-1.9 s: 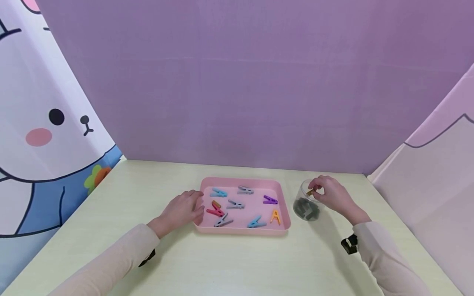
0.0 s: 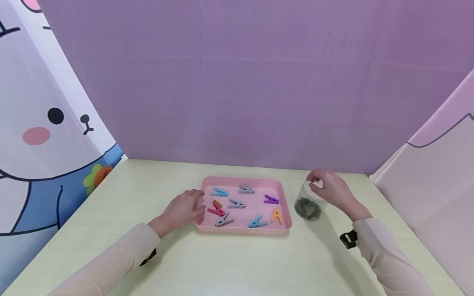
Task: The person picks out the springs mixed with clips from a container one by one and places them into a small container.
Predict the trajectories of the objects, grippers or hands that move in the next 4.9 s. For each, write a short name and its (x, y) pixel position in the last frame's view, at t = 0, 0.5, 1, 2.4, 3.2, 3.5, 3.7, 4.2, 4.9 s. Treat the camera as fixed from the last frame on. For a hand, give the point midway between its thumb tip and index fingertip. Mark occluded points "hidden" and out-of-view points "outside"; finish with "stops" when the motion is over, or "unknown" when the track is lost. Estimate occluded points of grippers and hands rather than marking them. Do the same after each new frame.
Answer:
right hand: (308, 183) (295, 183) (281, 189) (240, 197) (221, 202) (218, 202) (216, 204) stops

